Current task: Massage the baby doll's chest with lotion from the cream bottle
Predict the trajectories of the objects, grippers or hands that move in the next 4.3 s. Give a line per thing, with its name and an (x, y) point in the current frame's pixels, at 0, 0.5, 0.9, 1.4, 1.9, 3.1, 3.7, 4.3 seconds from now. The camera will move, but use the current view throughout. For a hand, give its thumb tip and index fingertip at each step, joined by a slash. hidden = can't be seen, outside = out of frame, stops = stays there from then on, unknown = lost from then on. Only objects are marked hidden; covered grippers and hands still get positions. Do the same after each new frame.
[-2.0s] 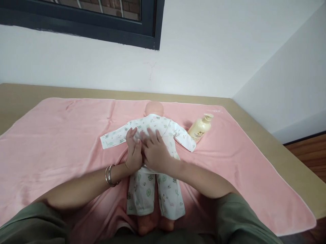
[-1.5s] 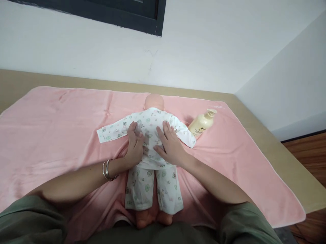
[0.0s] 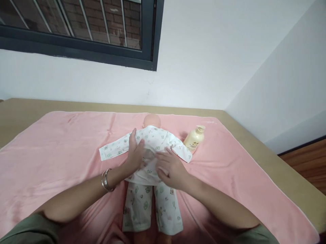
left hand: (142, 139)/(134, 128) (149, 138)/(149, 130) (147, 135)/(148, 129) (150, 139)/(149, 132) (145, 130)/(148, 130) (152, 142)/(149, 132) (154, 146)/(153, 138) (149, 138)/(147, 130)
right hand: (160, 166)/(156, 168) (156, 137)/(157, 129) (153, 141)/(155, 132) (153, 143)/(155, 133) (154, 149)/(154, 150) (157, 137)/(158, 130) (161, 133)/(161, 130) (158, 136)/(160, 129)

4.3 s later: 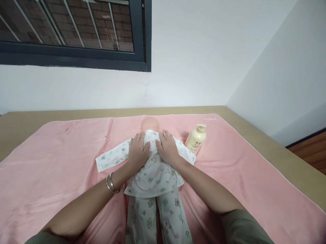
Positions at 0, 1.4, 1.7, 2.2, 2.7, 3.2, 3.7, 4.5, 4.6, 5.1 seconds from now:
left hand: (147, 142)/(145, 133) (151, 146)/(149, 143) (148, 142)/(146, 134) (144, 146)/(131, 132) (143, 147)/(129, 134) (144, 144)/(134, 132) (185, 122)/(195, 125) (151, 142)/(171, 150) (139, 135)/(162, 142) (129, 168)/(171, 159)
right hand: (156, 139)/(159, 132) (160, 136)/(159, 134) (156, 141)/(155, 140) (149, 151)/(145, 138) (150, 150)/(147, 138) (157, 149)/(152, 139) (201, 130)/(197, 128) (168, 134)/(173, 116) (138, 162)/(141, 135) (150, 169)/(162, 133)

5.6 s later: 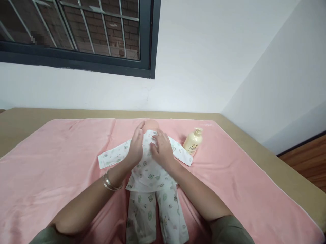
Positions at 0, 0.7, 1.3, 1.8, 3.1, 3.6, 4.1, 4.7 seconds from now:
baby doll in white patterned pajamas: (152, 171) (153, 170) (153, 164) (154, 164) (153, 169) stops
left hand: (140, 128)/(144, 120) (145, 144)/(149, 136) (147, 143)/(150, 133) (145, 143)/(145, 133) (142, 141)/(142, 133) (147, 143)/(146, 135) (150, 143)/(148, 134) (148, 151)/(151, 141)
right hand: (152, 144)/(150, 137) (148, 149)/(146, 142) (146, 154)/(143, 143) (151, 150)/(144, 146) (152, 151)/(151, 139) (156, 147)/(152, 140) (153, 147)/(153, 139) (154, 141)/(156, 133)

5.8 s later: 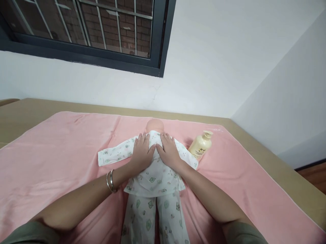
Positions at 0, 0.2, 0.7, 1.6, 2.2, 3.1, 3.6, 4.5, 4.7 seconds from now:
left hand: (153, 144)/(150, 135) (152, 140)/(150, 131) (153, 148)/(153, 137) (153, 151)/(153, 138) (154, 149)/(153, 138) (152, 141)/(152, 133) (153, 144)/(152, 134) (147, 146)/(148, 133) (149, 149)/(143, 133)
right hand: (157, 143)/(160, 133) (157, 142)/(162, 131) (159, 143)/(163, 135) (161, 140)/(163, 132) (159, 143)/(162, 133) (159, 144)/(160, 136) (158, 146)/(160, 137) (156, 144)/(157, 130) (151, 150)/(149, 137)

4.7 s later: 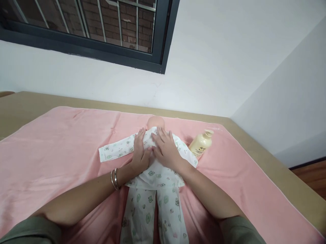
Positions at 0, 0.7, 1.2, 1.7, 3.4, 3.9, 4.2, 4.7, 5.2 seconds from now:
left hand: (150, 146)/(144, 130) (149, 144)/(143, 129) (148, 143)/(141, 129) (183, 125)/(193, 130) (189, 151)/(189, 142) (154, 133)/(150, 125) (152, 141)/(148, 128) (152, 144)/(149, 129) (153, 145)/(148, 130)
right hand: (152, 147)/(150, 135) (151, 161)/(149, 145) (164, 181)/(159, 181) (214, 130)/(209, 120) (173, 159)/(179, 135) (158, 142)/(157, 129) (152, 154)/(147, 140) (155, 150)/(146, 146) (158, 144)/(153, 136)

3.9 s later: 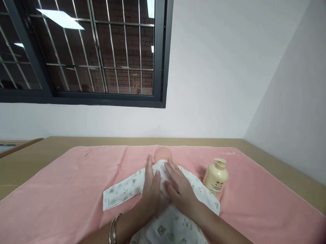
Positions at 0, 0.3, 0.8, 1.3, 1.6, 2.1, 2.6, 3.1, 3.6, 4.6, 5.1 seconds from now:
baby doll in white patterned pajamas: (166, 210) (164, 217) stops
left hand: (159, 169)/(155, 159) (158, 178)/(153, 163) (158, 183)/(154, 165) (160, 184)/(153, 165) (160, 179)/(156, 165) (158, 171)/(158, 162) (158, 171)/(157, 163) (157, 171)/(155, 162) (158, 171)/(157, 161) (160, 179)/(160, 168) (160, 179)/(161, 168)
right hand: (164, 179)/(163, 162) (159, 197)/(153, 178) (163, 190)/(152, 185) (165, 181)/(159, 171) (164, 180)/(164, 165) (164, 182)/(164, 169) (163, 184)/(164, 169) (163, 190)/(163, 174) (163, 189)/(160, 174) (168, 174)/(167, 165) (168, 172)/(168, 163)

